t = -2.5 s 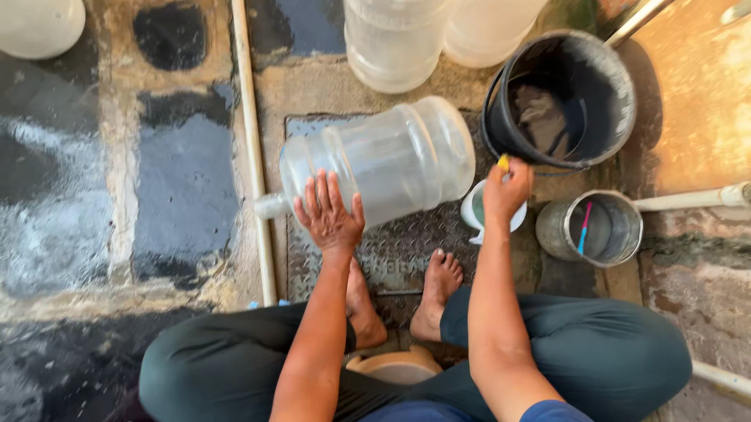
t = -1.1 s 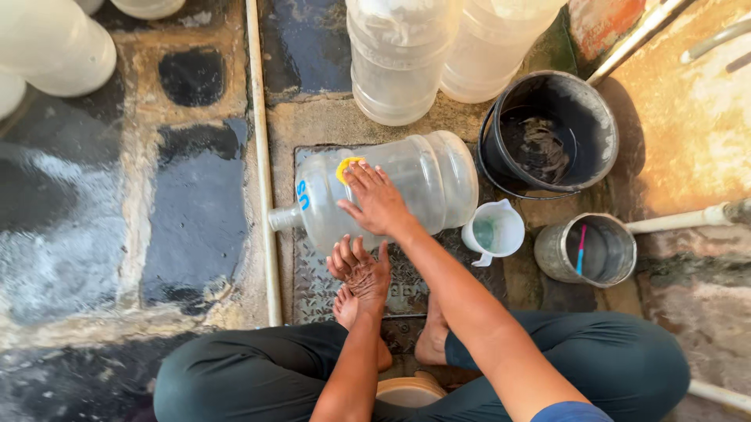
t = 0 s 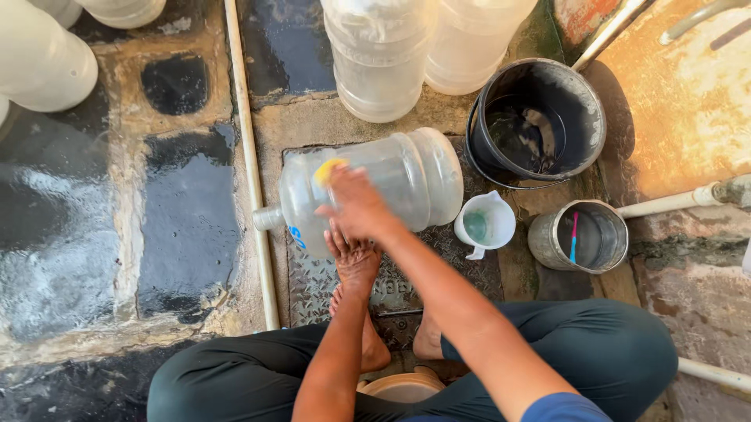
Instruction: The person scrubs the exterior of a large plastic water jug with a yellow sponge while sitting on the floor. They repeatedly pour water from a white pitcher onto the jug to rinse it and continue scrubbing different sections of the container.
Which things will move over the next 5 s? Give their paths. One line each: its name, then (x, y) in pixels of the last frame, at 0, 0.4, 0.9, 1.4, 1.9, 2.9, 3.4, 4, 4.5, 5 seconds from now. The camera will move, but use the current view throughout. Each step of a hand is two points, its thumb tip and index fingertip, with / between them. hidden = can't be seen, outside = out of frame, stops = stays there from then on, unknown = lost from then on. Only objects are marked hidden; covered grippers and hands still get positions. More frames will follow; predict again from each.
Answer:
large clear plastic water jug with blue marking: (368, 190) (367, 185) (374, 172) (364, 183) (374, 190) (375, 174) (379, 193) (386, 203) (378, 188) (377, 187)
yellow sponge: (331, 171) (450, 180) (479, 215) (373, 161) (351, 153) (441, 120) (462, 167) (493, 203) (368, 150) (403, 185)
left hand: (381, 239)/(357, 220) (375, 219)/(349, 191) (377, 193)/(349, 162) (383, 233)/(352, 202) (395, 246)/(369, 229) (385, 226)/(357, 213) (391, 233)/(360, 205) (381, 215)/(352, 199) (381, 219)/(351, 200) (382, 226)/(352, 212)
right hand: (332, 212)/(336, 173) (462, 188)/(463, 179) (473, 222)/(470, 220) (345, 199)/(367, 168) (332, 202)/(342, 166) (411, 140)/(433, 116) (468, 181)/(471, 179) (495, 205)/(497, 207) (358, 177)/(368, 152) (411, 194)/(411, 188)

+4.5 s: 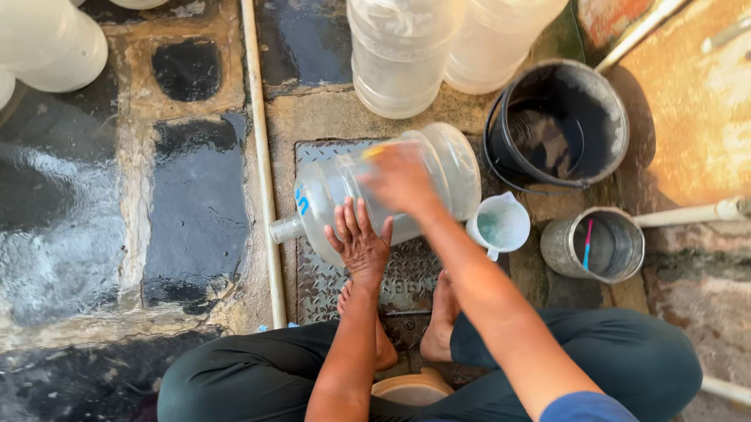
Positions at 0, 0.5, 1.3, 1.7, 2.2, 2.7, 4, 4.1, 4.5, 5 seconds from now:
large clear plastic water jug with blue marking: (385, 191) (384, 191) (382, 201) (368, 193) (377, 180) (383, 185) (397, 186) (396, 186) (383, 195) (384, 197)
yellow sponge: (375, 154) (411, 189) (534, 230) (498, 194) (605, 118) hidden (521, 197) (494, 171) (447, 144) (412, 170)
white plastic pitcher: (499, 224) (499, 224) (507, 234) (462, 197) (576, 84) (542, 127) (510, 230) stops
left hand: (388, 222)/(359, 204) (390, 230)/(360, 216) (391, 201)/(361, 181) (403, 185)/(376, 157) (395, 185)/(370, 158) (396, 191)/(371, 164) (404, 202)/(385, 177) (404, 209)/(381, 179) (412, 226)/(389, 191) (422, 228)/(414, 206)
right hand: (366, 180)/(375, 156) (419, 197)/(420, 191) (513, 228)/(529, 213) (474, 195)/(492, 171) (584, 112)/(611, 95) (560, 132)/(571, 126) (516, 201)/(521, 186) (488, 184)/(495, 166) (439, 155)/(451, 135) (407, 178)/(414, 153)

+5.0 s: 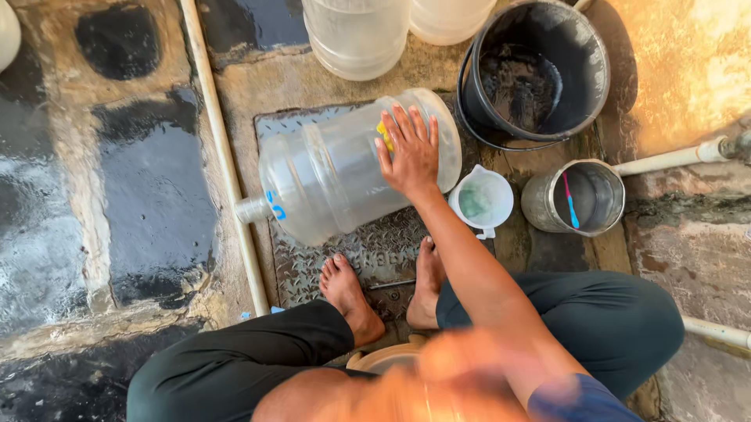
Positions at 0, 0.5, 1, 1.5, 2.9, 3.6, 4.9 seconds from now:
yellow sponge: (385, 134) (388, 129) (381, 136) (320, 149) (439, 96) (467, 122) (350, 99)
left hand: (391, 209)/(381, 183) (399, 212)/(382, 188) (373, 172)/(349, 142) (349, 180)/(315, 156) (348, 215)/(327, 201) (304, 181)/(259, 180) (297, 190)/(257, 143)
right hand: (380, 143)/(386, 114) (380, 140)/(390, 111) (387, 153)/(383, 125) (338, 160)/(330, 134) (436, 106)/(447, 84) (459, 122)/(461, 128) (360, 113)/(332, 68)

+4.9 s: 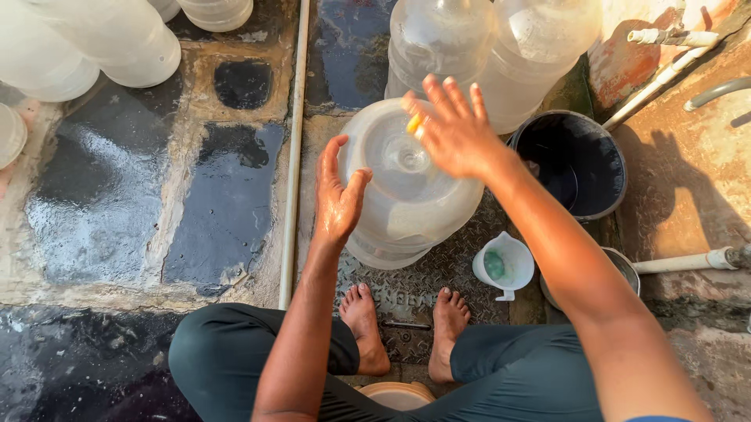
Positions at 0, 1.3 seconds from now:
yellow sponge: (415, 123) (441, 137)
left hand: (365, 173)/(345, 138) (361, 149)/(337, 107)
right hand: (420, 132)/(407, 102) (453, 154)/(452, 111)

